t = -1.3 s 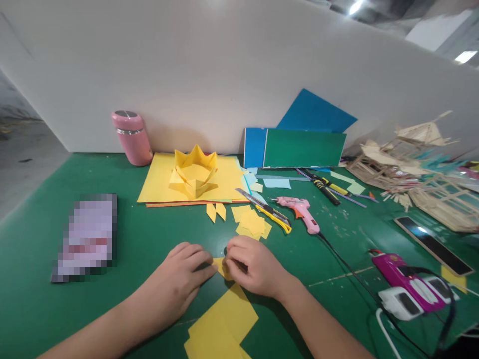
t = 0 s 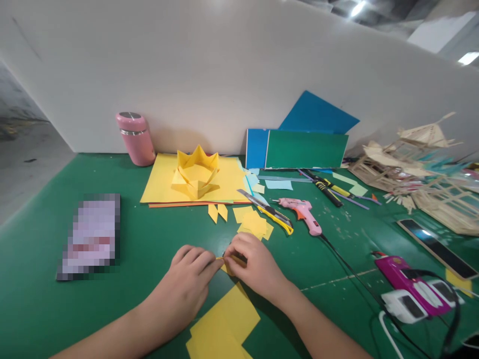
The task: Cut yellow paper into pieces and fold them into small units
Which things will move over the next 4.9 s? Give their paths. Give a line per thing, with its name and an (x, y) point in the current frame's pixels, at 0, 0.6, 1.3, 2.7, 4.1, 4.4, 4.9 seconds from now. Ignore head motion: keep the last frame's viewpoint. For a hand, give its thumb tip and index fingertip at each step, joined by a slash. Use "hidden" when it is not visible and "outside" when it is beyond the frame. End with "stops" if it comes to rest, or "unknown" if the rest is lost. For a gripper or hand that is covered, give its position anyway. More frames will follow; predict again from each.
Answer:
left hand: (203, 273)/(224, 266) (203, 274)/(222, 269) (203, 272)/(220, 270) (206, 266)/(218, 265) (202, 269)/(215, 270) (202, 269)/(215, 272) (214, 263)/(205, 277)
right hand: (229, 257)/(229, 265) (232, 256)/(230, 265) (230, 260)/(234, 272) (225, 264)/(224, 268) (243, 256)/(232, 265) (247, 253)/(240, 267) (223, 284)/(227, 279)

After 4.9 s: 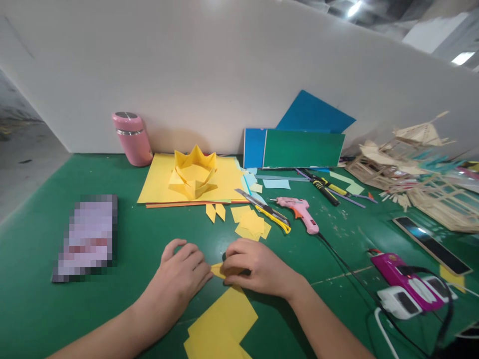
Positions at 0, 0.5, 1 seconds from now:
right hand: (221, 283)/(225, 278) (222, 270)/(228, 279) (227, 266)/(228, 273)

